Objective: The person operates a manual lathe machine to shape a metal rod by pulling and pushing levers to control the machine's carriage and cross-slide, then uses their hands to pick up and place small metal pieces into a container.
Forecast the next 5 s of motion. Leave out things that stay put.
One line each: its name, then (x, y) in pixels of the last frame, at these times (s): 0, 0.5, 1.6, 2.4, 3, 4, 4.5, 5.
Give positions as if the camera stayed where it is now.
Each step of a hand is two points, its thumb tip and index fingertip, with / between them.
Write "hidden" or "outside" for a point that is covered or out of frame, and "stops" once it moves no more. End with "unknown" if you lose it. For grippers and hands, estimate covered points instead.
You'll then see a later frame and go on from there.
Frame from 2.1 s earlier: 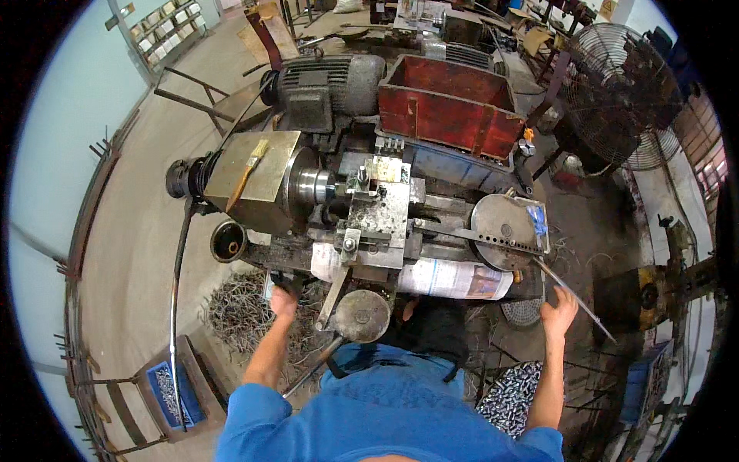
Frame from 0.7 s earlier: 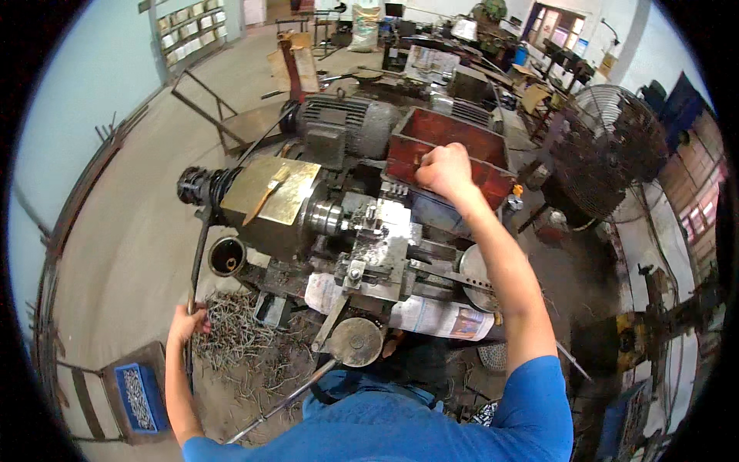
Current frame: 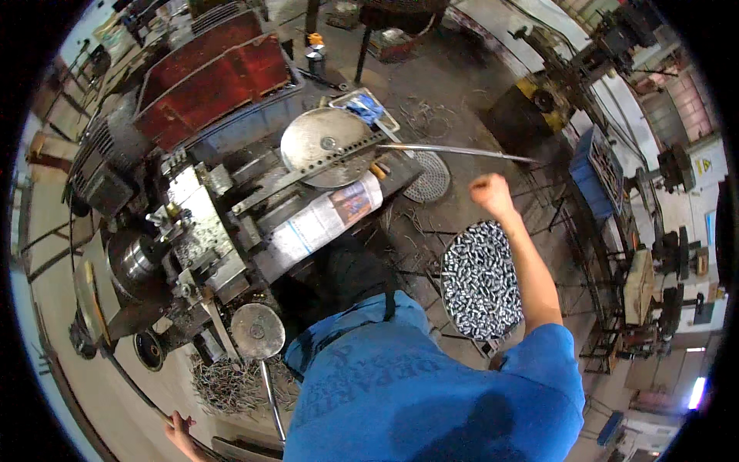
long bent steel clamping lever: (156, 408) (154, 410) (184, 447) (184, 447) (184, 447) (150, 432) (165, 434) (165, 434)
steel carriage lever with large disc: (456, 150) (456, 150) (456, 150) (456, 150) (456, 150) (456, 150) (456, 150) (458, 171)
metal lathe carriage with tool posts: (199, 231) (199, 231) (199, 231) (199, 231) (199, 231) (199, 231) (199, 231) (220, 218)
small metal piece: hidden (463, 236) (243, 273) (187, 282) (163, 227) (161, 229) (159, 241) (159, 241)
left hand: (172, 411)/(175, 416) (172, 414)/(173, 411) (224, 290)/(235, 289) (176, 304)/(181, 298) (184, 438)/(178, 439) (167, 426)/(159, 427) (207, 357)/(202, 354) (235, 384)/(227, 375)
right hand: (472, 191)/(471, 186) (463, 247)/(466, 239) (293, 292)/(258, 282) (213, 295)/(191, 290) (178, 240)/(172, 236) (171, 239)/(158, 235) (376, 145)/(362, 129) (469, 186)/(473, 174)

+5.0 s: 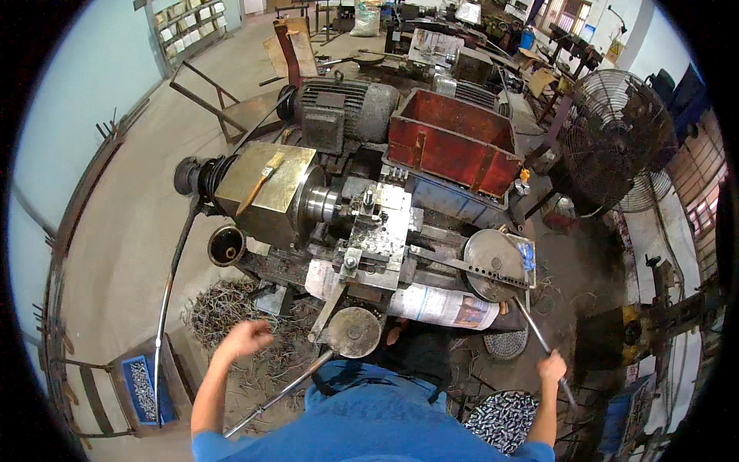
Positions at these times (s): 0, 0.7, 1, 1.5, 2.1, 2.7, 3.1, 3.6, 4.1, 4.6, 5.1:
long bent steel clamping lever: (166, 298) (166, 298) (166, 298) (166, 298) (166, 298) (177, 299) (191, 293) (192, 286) (179, 272) (184, 273) (183, 292)
steel carriage lever with large disc: (545, 345) (495, 365) (510, 362) (552, 338) stops
steel cross-slide lever with small disc: (279, 395) (297, 369) (284, 382) (288, 386) stops
small metal piece: (344, 209) (344, 209) (344, 209) (344, 209) (344, 209) (345, 199) (346, 192) hidden hidden hidden hidden
small metal piece: hidden hidden hidden hidden hidden hidden hidden hidden hidden (514, 396) (484, 336)
left hand: (270, 340)/(268, 328) (306, 375)/(302, 367) (304, 377)/(303, 369) (267, 298)/(256, 293) (267, 303)/(258, 298) (189, 304)/(175, 309) (200, 311)/(190, 312) (202, 300)/(202, 301) (185, 293)/(188, 289) (189, 288)/(192, 288) (255, 282)/(263, 268)
right hand: (542, 362)/(551, 355) (479, 399)/(488, 394) (506, 390)/(515, 387) (540, 343)/(552, 325) (479, 278)/(480, 258) (349, 225)/(350, 215) (359, 212)/(364, 204) (484, 161)/(489, 140) (540, 366)/(542, 363) (503, 405)/(511, 398) (481, 363)/(482, 343)

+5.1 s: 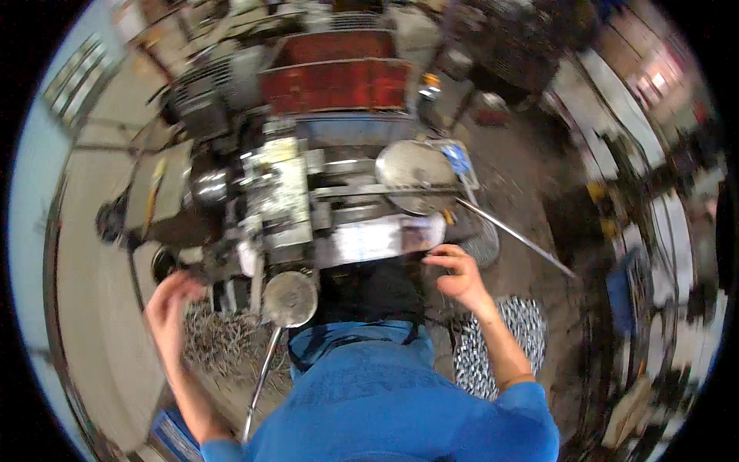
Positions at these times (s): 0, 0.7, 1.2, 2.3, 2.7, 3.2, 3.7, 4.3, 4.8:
long bent steel clamping lever: (139, 336) (150, 378) (150, 378) (129, 364) (136, 355) stops
steel carriage lever with large disc: (515, 236) (515, 236) (515, 236) hidden hidden (513, 235) (479, 270) (463, 276) (516, 231)
steel cross-slide lever with small disc: (262, 381) (262, 381) (262, 381) (262, 381) (262, 381) (262, 381) (262, 381) (263, 362) (262, 382)
small metal piece: (428, 255) (266, 262) (241, 210) (236, 176) (234, 183) stops
left hand: (179, 295)/(181, 278) (259, 259)/(278, 264) (187, 276)/(187, 269) (130, 372)/(128, 371) (179, 323)/(171, 319) (214, 312)/(208, 310) (263, 360)/(259, 347) (283, 362)/(276, 358) (216, 304)/(206, 304)
right hand: (439, 285)/(430, 263) (302, 294)/(273, 272) (270, 227)/(254, 217) (245, 188)/(250, 181) (287, 174)/(276, 162) (500, 227)/(501, 211) (487, 303)/(494, 298) (468, 313)/(475, 307) (509, 235)/(519, 215)

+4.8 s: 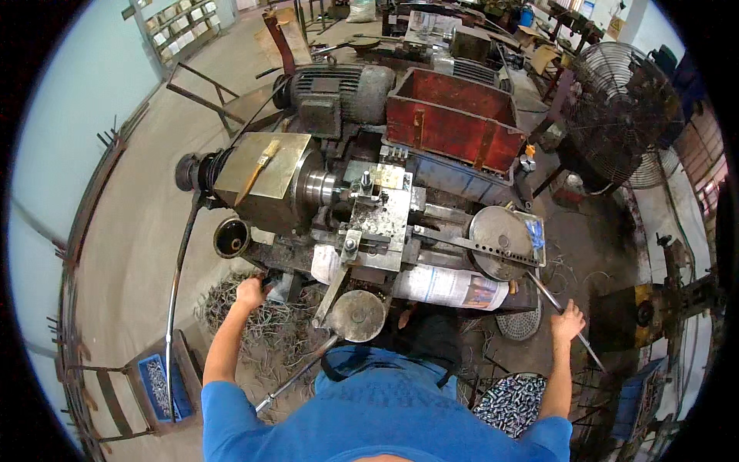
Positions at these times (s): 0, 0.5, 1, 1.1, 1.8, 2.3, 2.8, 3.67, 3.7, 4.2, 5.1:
long bent steel clamping lever: (173, 298) (173, 298) (176, 276) (172, 289) (199, 285) (189, 281) (186, 272) (191, 280) (191, 282) (182, 323) (182, 323)
small metal piece: (343, 191) (343, 191) (339, 190) (351, 181) (440, 120) hidden hidden hidden hidden hidden hidden
small metal piece: hidden hidden hidden hidden hidden hidden hidden (519, 379) (521, 379) (483, 286) (374, 271)
left hand: (270, 288)/(259, 284) (279, 295)/(269, 291) (180, 266)/(175, 261) (170, 281)/(165, 283) (209, 300)/(209, 304) (199, 299)/(200, 299) (194, 280)/(198, 279) (198, 286)/(200, 285) (199, 289)/(200, 287) (317, 259)/(327, 247) (373, 280)/(370, 287)
right hand: (559, 318)/(572, 303) (536, 299)/(541, 280) (351, 217)/(350, 204) (345, 215)/(345, 204) (439, 137)/(442, 133) (552, 231)/(552, 211) (524, 392)/(528, 385) (526, 377)/(530, 376) (529, 377)/(533, 376) (480, 320)/(482, 294) (396, 303)/(374, 286)

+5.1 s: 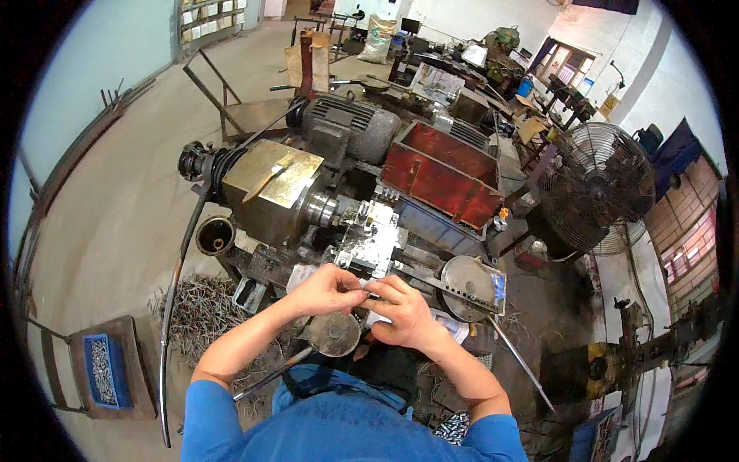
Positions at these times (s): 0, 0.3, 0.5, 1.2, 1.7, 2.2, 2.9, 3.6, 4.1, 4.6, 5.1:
long bent steel clamping lever: (170, 300) (170, 300) (170, 300) (171, 302) (130, 276) (146, 275) stops
steel carriage lever with large disc: (522, 364) (522, 364) (522, 364) (522, 364) (522, 364) (522, 364) (496, 376) (461, 379) (519, 360) (525, 362) (525, 362)
metal lathe carriage with tool posts: (369, 239) (369, 239) (369, 239) (369, 239) (369, 239) (369, 239) (359, 249) (351, 247) (361, 247) stops
small metal piece: (365, 289) (358, 279) (350, 235) (341, 210) (341, 213) stops
left hand: (363, 296)/(357, 303) (354, 287)/(349, 289) (291, 260)/(293, 247) (179, 319)/(167, 304) (124, 283)/(124, 280) (244, 304)/(239, 295) (250, 345)/(249, 332) (274, 388)/(268, 372) (235, 293)/(226, 287) (250, 297)/(239, 298) (199, 264)/(195, 258)
right hand: (379, 321)/(364, 302) (372, 308)/(358, 290) (363, 265)/(355, 250) (347, 226)/(342, 223) (347, 227)/(344, 224) (457, 284)/(453, 269) (491, 392)/(498, 390) (445, 405)/(459, 403) (515, 364)/(527, 352) (497, 354)/(503, 343) (360, 238)/(357, 224)

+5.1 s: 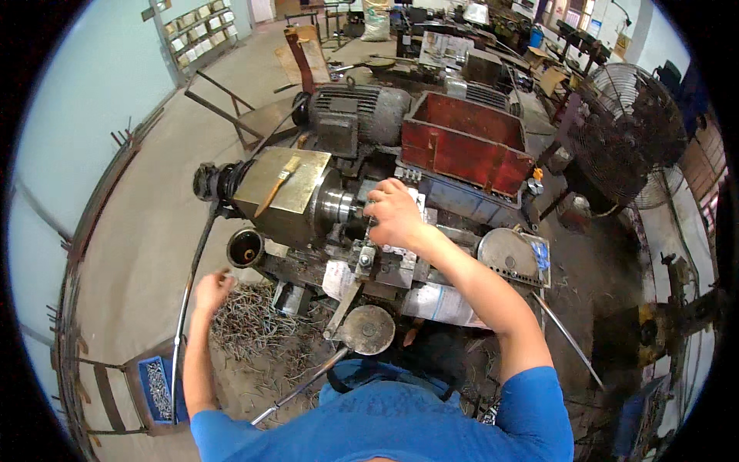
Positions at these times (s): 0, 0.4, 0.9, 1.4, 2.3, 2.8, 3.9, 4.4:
long bent steel clamping lever: (186, 298) (197, 291) (210, 298) (211, 288) (198, 279) (220, 267) (220, 267) (205, 302)
small metal piece: (359, 209) (360, 200) (361, 188) hidden hidden hidden hidden hidden
small metal piece: hidden hidden hidden hidden (510, 393) (517, 350) (365, 278) (363, 206)
left hand: (231, 280)/(227, 275) (195, 295)/(193, 312) (222, 311)/(216, 315) (220, 305)/(221, 304) (205, 298)/(206, 298) (230, 271)/(233, 260) (363, 284)/(358, 290) (218, 300)/(209, 285)
right hand: (382, 229)/(376, 215) (359, 224)/(360, 212) (376, 209)/(379, 200) (485, 195)/(481, 178) (509, 399)/(514, 395) (513, 369)/(514, 354) (387, 301)/(366, 289) (374, 225)/(367, 217)

